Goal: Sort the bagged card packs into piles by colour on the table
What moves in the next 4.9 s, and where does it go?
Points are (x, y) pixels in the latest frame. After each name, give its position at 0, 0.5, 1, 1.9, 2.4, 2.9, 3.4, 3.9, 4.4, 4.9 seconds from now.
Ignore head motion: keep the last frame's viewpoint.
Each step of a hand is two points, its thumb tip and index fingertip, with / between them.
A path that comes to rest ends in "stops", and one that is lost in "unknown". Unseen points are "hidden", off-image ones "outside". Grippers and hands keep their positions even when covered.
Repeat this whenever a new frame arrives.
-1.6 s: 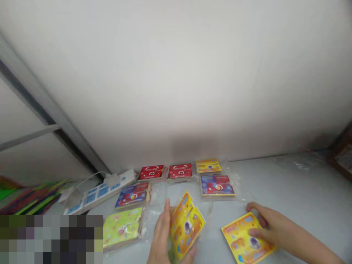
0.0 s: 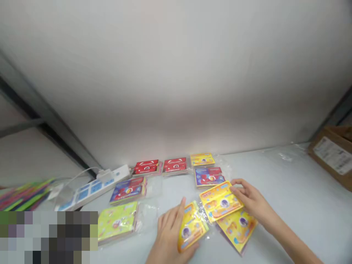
clear plastic bag of assorted cards: (191, 226) (196, 230) (188, 222) (198, 230) (191, 236) (194, 223) (191, 221) stops
yellow card: (222, 201) (197, 231) (187, 223) (197, 231) (191, 237) hidden hidden hidden hidden hidden
yellow card: (239, 227) (239, 227) (238, 221) (237, 213) (218, 221) (198, 223) (196, 219) (194, 218) stops
purple card: hidden hidden (240, 240) (240, 240) (240, 240) (236, 230) (233, 223) (231, 223) (230, 232) (234, 198)
left hand: (190, 241)/(185, 200) (196, 249)/(188, 203) (186, 239)/(176, 198) (196, 251)/(188, 205) (194, 251)/(186, 204) (190, 243)/(180, 201) (182, 236)/(180, 200) (184, 235)/(179, 200) (181, 234)/(176, 199) (182, 234)/(180, 200)
right hand: (230, 186)/(230, 187) (214, 220)/(211, 230) unknown

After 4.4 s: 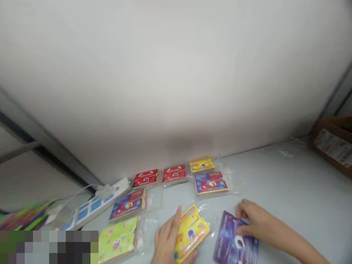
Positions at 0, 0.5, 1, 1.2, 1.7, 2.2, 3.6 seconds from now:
clear plastic bag of assorted cards: (191, 232) (194, 233) (191, 232) (189, 229) (194, 237) (200, 237) (188, 233)
purple card: (237, 242) (235, 206) (218, 208) (219, 207) (217, 216) (201, 234) (186, 234)
purple card: hidden (237, 243) (237, 243) (237, 243) (237, 243) (237, 243) (240, 230)
left hand: (185, 249)/(177, 210) (187, 249)/(180, 211) (188, 252)/(178, 211) (186, 248)/(175, 210) (194, 251)/(182, 213) (198, 256)/(187, 214) (195, 257)/(174, 211)
right hand: (242, 230)/(239, 222) (243, 192)/(246, 191) (229, 201)/(234, 204) (229, 201)/(234, 204) (228, 202)/(228, 207) (219, 229)/(211, 225) (241, 211)/(248, 210)

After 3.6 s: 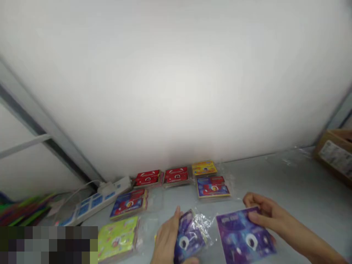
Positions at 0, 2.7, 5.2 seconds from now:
clear plastic bag of assorted cards: (190, 236) (198, 252) (202, 258)
purple card: (245, 235) (200, 253) (202, 258)
left hand: (196, 261)/(177, 212) (180, 259)/(196, 223) (194, 256)/(199, 233)
right hand: (245, 217)/(252, 216) outside/(196, 260) (199, 249)/(191, 228)

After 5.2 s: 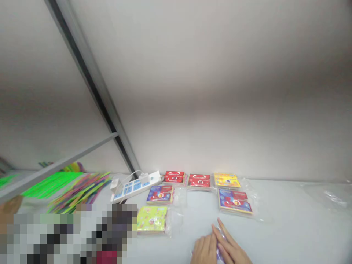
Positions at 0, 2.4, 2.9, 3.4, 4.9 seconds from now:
clear plastic bag of assorted cards: (219, 254) (205, 202) stops
purple card: (219, 254) (205, 202) stops
right hand: (218, 245)/(210, 226) (243, 218)/(237, 211) (243, 220)/(236, 212) (232, 223)/(223, 215) (231, 221)/(224, 219)

